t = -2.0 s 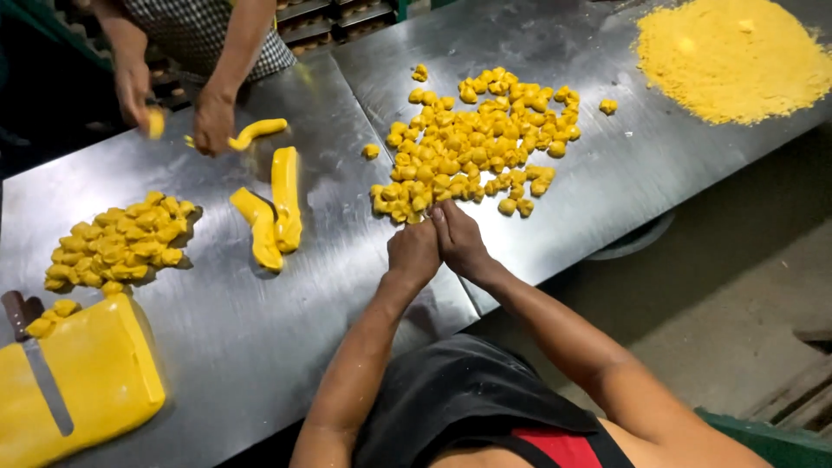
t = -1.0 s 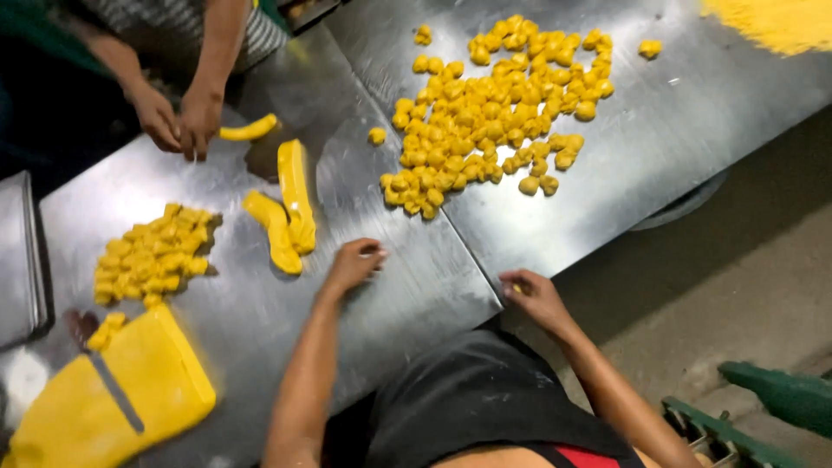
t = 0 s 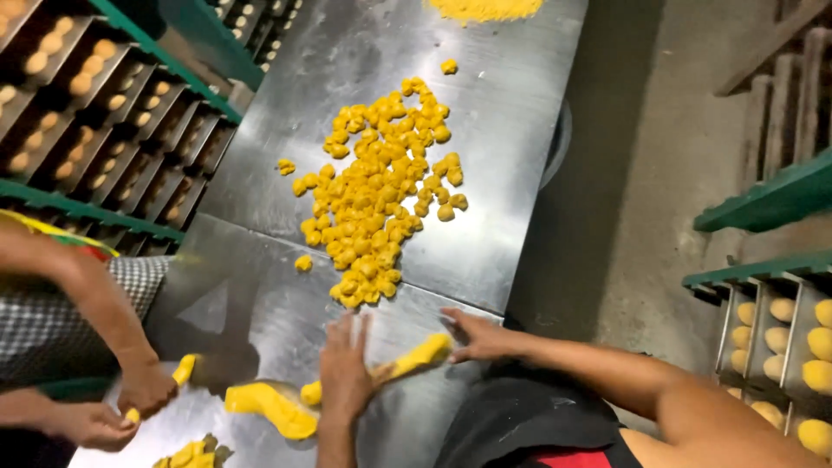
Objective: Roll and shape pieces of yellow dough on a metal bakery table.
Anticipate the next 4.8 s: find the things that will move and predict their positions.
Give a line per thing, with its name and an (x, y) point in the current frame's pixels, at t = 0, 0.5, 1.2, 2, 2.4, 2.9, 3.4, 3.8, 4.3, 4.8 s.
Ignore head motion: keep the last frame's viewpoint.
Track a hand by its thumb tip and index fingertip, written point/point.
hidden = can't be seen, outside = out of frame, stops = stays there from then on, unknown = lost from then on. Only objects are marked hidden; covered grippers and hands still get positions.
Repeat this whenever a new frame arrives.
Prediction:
long strip of yellow dough: (400, 364) (388, 385) (406, 403) (392, 407) (409, 370) (434, 392) (430, 362) (422, 415) outside (367, 460)
left hand: (378, 361)/(353, 312) (352, 415)/(334, 395) outside (411, 464)/outside (428, 262)/(391, 258) (474, 221)/(441, 209) (492, 237)/(478, 243) (390, 313)/(368, 307) (304, 417)/(307, 422) (306, 404)/(277, 397)
right hand: (453, 358)/(441, 313) (451, 379)/(441, 349) (451, 333)/(431, 326) (453, 329)/(434, 318) (466, 251)/(461, 244) (566, 236)/(554, 221) (527, 217)/(519, 220) (386, 302)/(366, 288) (320, 434)/(329, 429) outside

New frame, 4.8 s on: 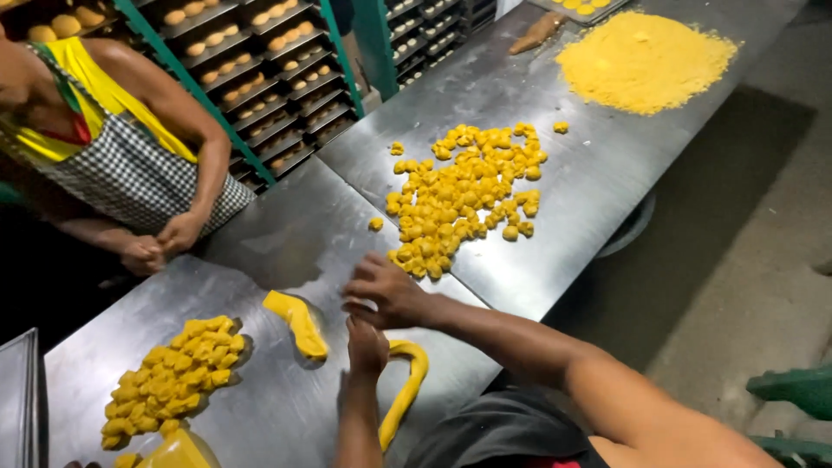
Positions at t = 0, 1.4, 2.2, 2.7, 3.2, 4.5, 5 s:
long strip of yellow dough: (411, 382) (425, 409) (447, 386) (405, 459) (436, 402) (420, 426) (417, 402)
left hand: (380, 317)/(362, 300) (410, 333)/(407, 314) (432, 337)/(403, 307) (457, 310)/(454, 314) (395, 337)/(383, 314) (447, 316)/(444, 320) (397, 332)/(394, 333)
right hand: (355, 313)/(357, 301) (414, 337)/(407, 329) (450, 336)/(444, 322) (448, 298)/(444, 295) (408, 347)/(399, 334) (444, 296)/(439, 288) (429, 360)/(437, 367)

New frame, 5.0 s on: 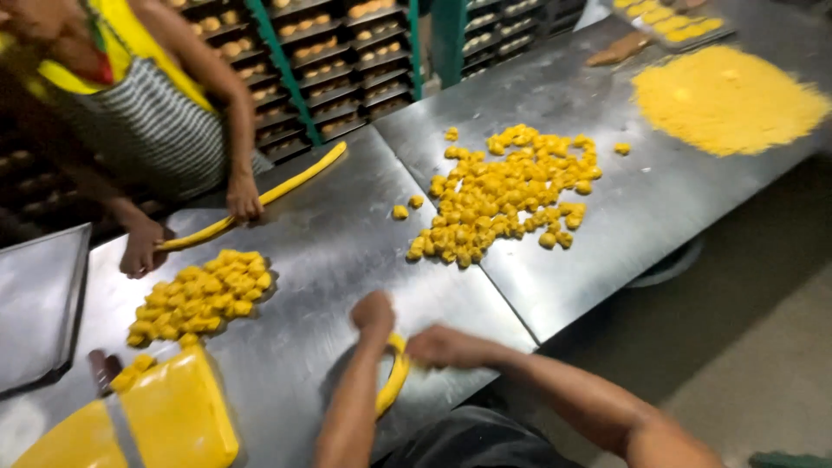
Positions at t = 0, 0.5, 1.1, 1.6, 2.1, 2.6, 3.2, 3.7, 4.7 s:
long strip of yellow dough: (397, 371) (379, 396) (392, 381) (358, 422) (389, 388) (381, 388) (412, 384) (406, 379) (394, 370)
left hand: (391, 301)/(388, 302) (409, 322)/(405, 328) (380, 317)/(378, 305) (416, 311)/(409, 314) (373, 318)/(370, 307) (431, 316)/(427, 316) (411, 313)/(404, 287) (396, 320)/(391, 320) (420, 300)/(415, 302)
right hand: (414, 331)/(420, 339) (405, 302)/(407, 295) (389, 331)/(388, 325) (405, 296)/(404, 294) (393, 326)/(392, 310) (420, 292)/(422, 293) (418, 308)/(422, 282) (388, 303)/(396, 310) (419, 298)/(422, 307)

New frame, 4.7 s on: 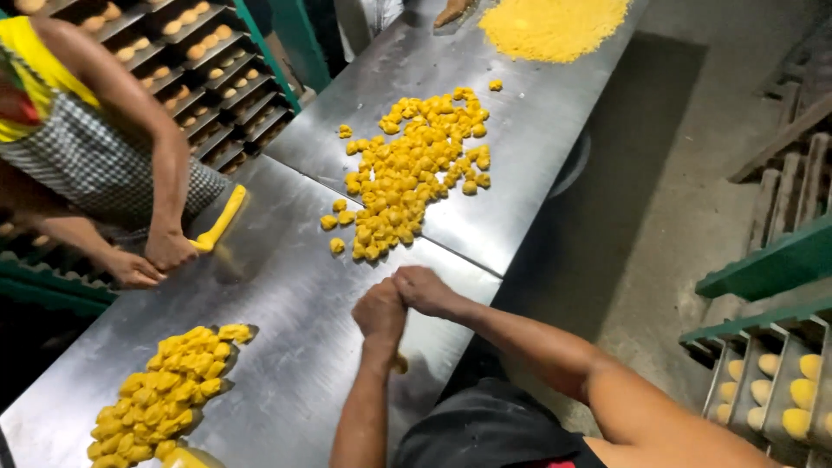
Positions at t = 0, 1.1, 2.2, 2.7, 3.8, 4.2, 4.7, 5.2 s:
long strip of yellow dough: (399, 364) (362, 332) (373, 264) hidden hidden hidden (493, 308) (537, 337)
left hand: (393, 290)/(390, 294) (352, 305)/(347, 302) (382, 277)/(363, 253) (398, 260)/(394, 266) (426, 238)/(424, 248) (427, 291)/(416, 296) (513, 308)/(492, 313) (559, 341)/(533, 342)
right hand: (393, 287)/(399, 294) (379, 312)/(374, 313) (398, 266)/(383, 245) (379, 249)/(382, 249) (419, 230)/(426, 236) (412, 245)/(398, 219) (618, 392)/(618, 391) outside

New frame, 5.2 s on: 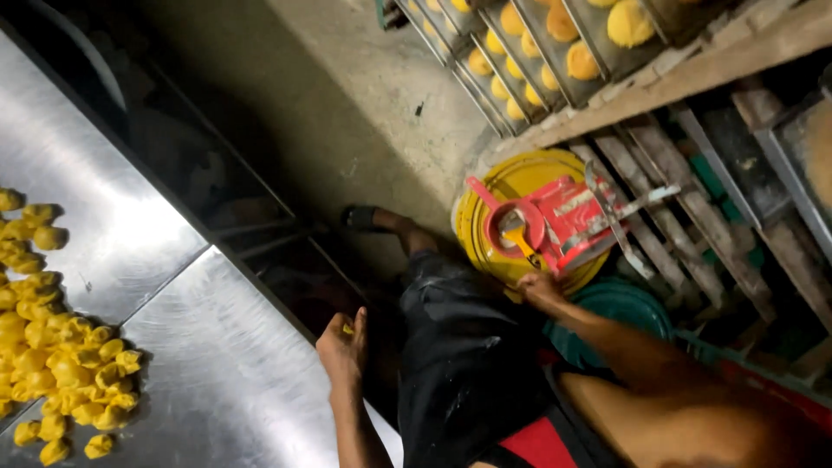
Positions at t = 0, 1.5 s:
long strip of yellow dough: (347, 330) (293, 464)
red plastic scoop with yellow brush: (515, 229) (142, 176)
left hand: (361, 310)/(351, 332) (292, 441)/(302, 457)
right hand: (517, 285)/(516, 289) (174, 181)/(173, 173)

